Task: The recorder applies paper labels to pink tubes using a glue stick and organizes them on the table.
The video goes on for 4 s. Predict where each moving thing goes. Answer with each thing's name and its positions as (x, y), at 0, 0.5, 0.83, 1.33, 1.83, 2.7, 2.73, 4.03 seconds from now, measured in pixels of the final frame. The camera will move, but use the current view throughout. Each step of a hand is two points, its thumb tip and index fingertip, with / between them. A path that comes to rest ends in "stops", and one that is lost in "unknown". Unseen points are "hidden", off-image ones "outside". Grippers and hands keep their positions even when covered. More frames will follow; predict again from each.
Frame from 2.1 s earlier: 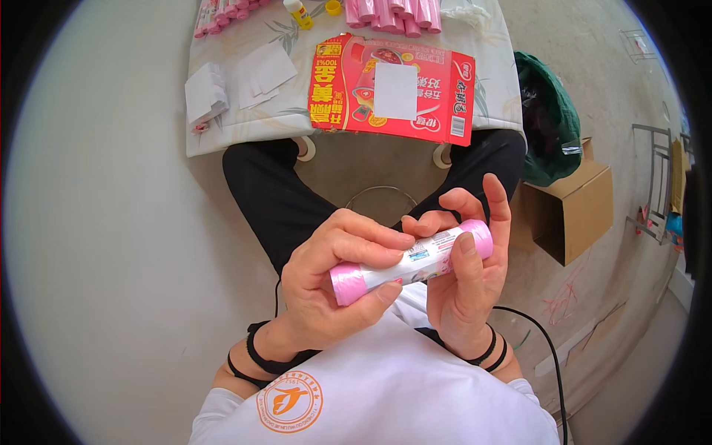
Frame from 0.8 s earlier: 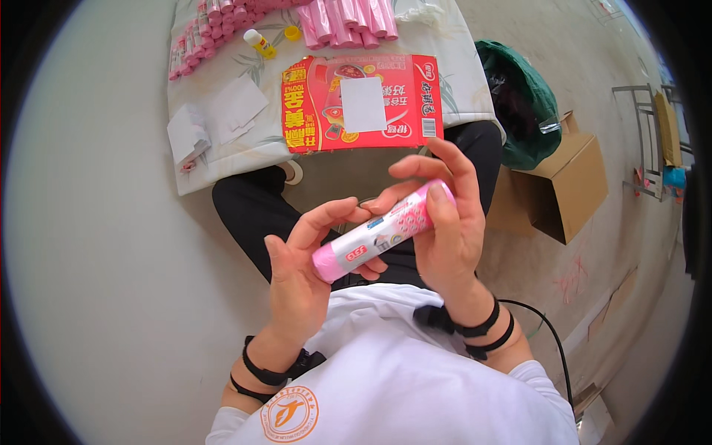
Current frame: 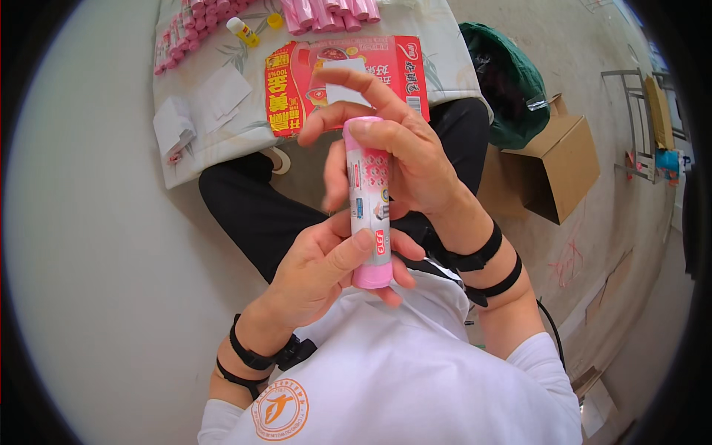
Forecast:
pink roll with paper label: (369, 204) (357, 207) (367, 219) (368, 215) (357, 210) (338, 210) (340, 207) (346, 198)
left hand: (357, 218)/(398, 214) (363, 255)/(384, 216) (372, 267)/(388, 227) (371, 255)/(388, 224) (313, 213)/(356, 191) (286, 186)/(339, 188) (286, 186)/(338, 187) (314, 188)/(343, 175)
right hand: (363, 116)/(322, 74) (382, 208)/(372, 147) (365, 221)/(385, 132) (365, 212)/(388, 128) (403, 194)/(393, 170) (376, 212)/(380, 181) (376, 210)/(380, 183) (366, 213)/(368, 204)

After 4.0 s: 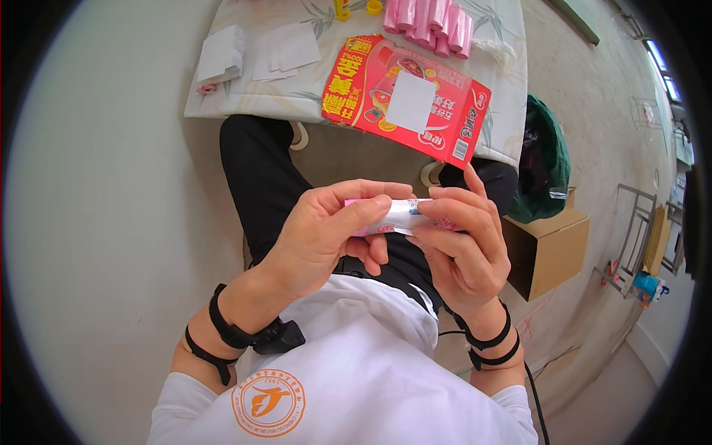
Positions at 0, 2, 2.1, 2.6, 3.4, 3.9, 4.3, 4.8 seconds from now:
pink roll with paper label: (403, 216) (403, 227) (400, 224) (416, 225) (422, 235) (415, 232) (416, 228) (418, 170)
left hand: (381, 194)/(404, 191) (393, 225)/(408, 210) (387, 219)/(401, 201) (386, 218)/(399, 203) (384, 233)/(398, 208) (383, 236)/(392, 208) (407, 252)/(408, 215) (435, 174)/(420, 144)
right hand: (413, 236)/(424, 231) (392, 240)/(407, 231) (392, 245)/(415, 213) (427, 253)/(457, 202) (469, 236)/(465, 223) (452, 235)/(454, 209) (434, 215)/(417, 128) (426, 211)/(455, 159)

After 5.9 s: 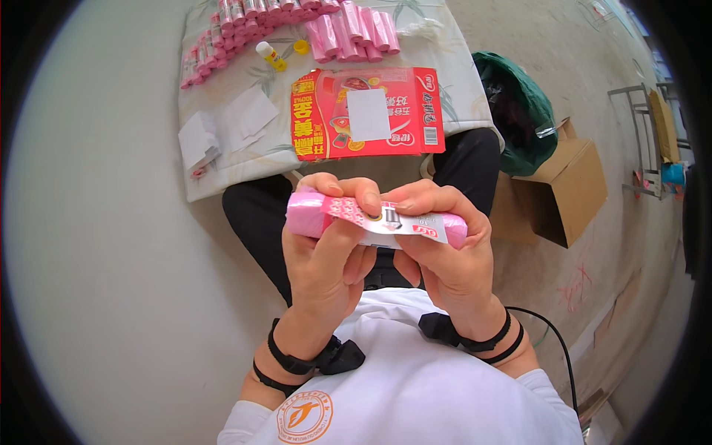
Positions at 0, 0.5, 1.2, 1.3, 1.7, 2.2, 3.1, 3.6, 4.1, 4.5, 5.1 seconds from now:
pink roll with paper label: (376, 221) (387, 226) (384, 238) (373, 237) (377, 224) (386, 212) (390, 218) (392, 221) (383, 209) (376, 205) (385, 209)
left hand: (349, 215)/(335, 185) (360, 217)/(342, 188) (371, 238)/(332, 197) (356, 232)/(316, 191) (340, 218)/(319, 189) (363, 212)/(329, 170) (388, 233)/(339, 173) (387, 225)/(341, 163) (363, 223)/(319, 169) (344, 208)/(321, 178) (360, 217)/(330, 150)
right hand: (403, 230)/(402, 201) (409, 242)/(415, 219) (407, 307)/(418, 247) (390, 293)/(402, 241) (385, 266)/(395, 233) (398, 246)/(415, 221) (408, 257)/(433, 228) (411, 260)/(430, 234) (398, 243)/(409, 212) (392, 255)/(400, 213) (397, 244)/(416, 214)

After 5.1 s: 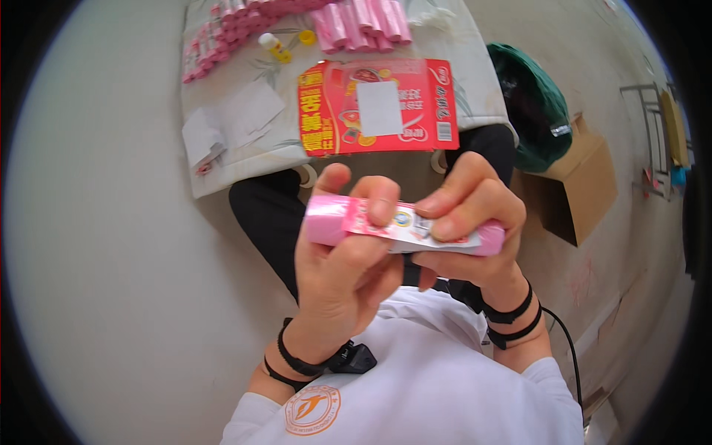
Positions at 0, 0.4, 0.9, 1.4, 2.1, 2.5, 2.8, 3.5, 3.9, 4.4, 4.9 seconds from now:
pink roll with paper label: (403, 227) (406, 234) (406, 240) (397, 240) (400, 249) (400, 262) (395, 265) (384, 254) (379, 246) (373, 240) (354, 208)
left hand: (377, 237)/(344, 160) (397, 254)/(344, 170) (407, 273)/(348, 183) (406, 285)/(329, 187) (412, 263)/(372, 205) (417, 288)/(369, 259) (418, 290)/(339, 217) (410, 268)/(312, 232) (410, 251)/(304, 220) (394, 237)/(309, 217) (288, 165)/(292, 151)
right hand: (413, 261)/(436, 234) (420, 269)/(451, 239) (422, 270)/(456, 241) (409, 268)/(437, 232) (416, 240)/(429, 224) (422, 250)/(436, 235) (417, 263)/(439, 244) (407, 264)/(417, 233) (415, 231)/(411, 221) (411, 215)/(408, 216) (384, 199)/(379, 200)

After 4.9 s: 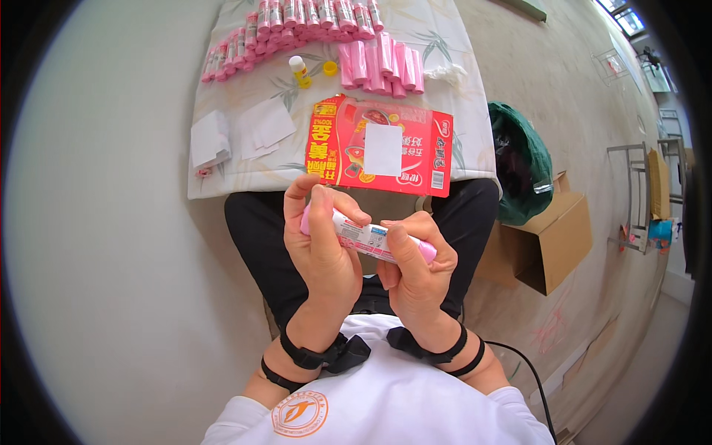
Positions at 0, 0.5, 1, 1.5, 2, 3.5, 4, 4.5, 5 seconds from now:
pink roll with paper label: (367, 236) (363, 228) (367, 235) (371, 238) (362, 248) (301, 192) (266, 179) (242, 185) (244, 202)
yellow glue stick: (300, 72) (300, 72) (300, 72) (300, 72) (300, 72) (300, 72) (305, 72) (274, 135) (248, 170)
left hand: (317, 188)/(319, 176) (290, 183)/(313, 151) (344, 186)/(368, 157) (358, 185)/(371, 161) (315, 187)/(377, 186) (284, 188)/(299, 171) (247, 174)/(276, 155) (231, 186)/(250, 163) (227, 211)/(250, 176)
right hand: (394, 232)/(388, 233) (384, 231)/(387, 224) (357, 280)/(391, 247) (412, 229)/(378, 242) (356, 278)/(364, 243) (411, 119)/(407, 109) (305, 83)/(316, 61) (313, 183)/(315, 103) (302, 198)/(282, 144)

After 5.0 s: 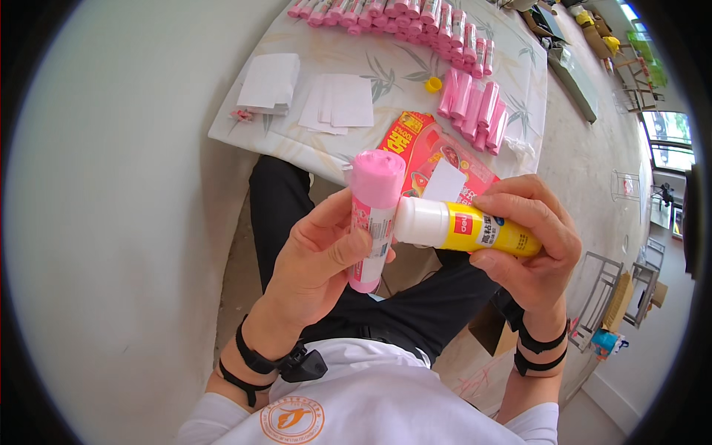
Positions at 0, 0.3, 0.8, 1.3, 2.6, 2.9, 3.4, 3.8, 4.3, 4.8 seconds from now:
pink roll with paper label: (373, 222) (368, 225) (372, 226) (369, 218) (442, 199) (464, 195) (462, 206) (468, 223) (473, 292) (475, 313)
yellow glue stick: (467, 228) (485, 229) (470, 234) (452, 258) (524, 180) (520, 169) (517, 167) (529, 170) stops
left hand: (360, 232)/(377, 186) (357, 231)/(375, 185) (365, 231)/(375, 175) (366, 231)/(371, 177) (443, 202)/(438, 164) (469, 202)/(463, 164) (466, 206)/(455, 135) (460, 196)/(478, 197) (470, 323)/(480, 289) (459, 341)/(475, 328)
right hand: (465, 263)/(485, 206) (481, 252)/(504, 203) (466, 258)/(491, 208) (449, 272)/(470, 245) (515, 178)/(524, 173) (509, 169)/(518, 162) (504, 167)/(515, 159) (499, 199)/(510, 175) (484, 263)/(486, 255) (500, 274)/(491, 277)

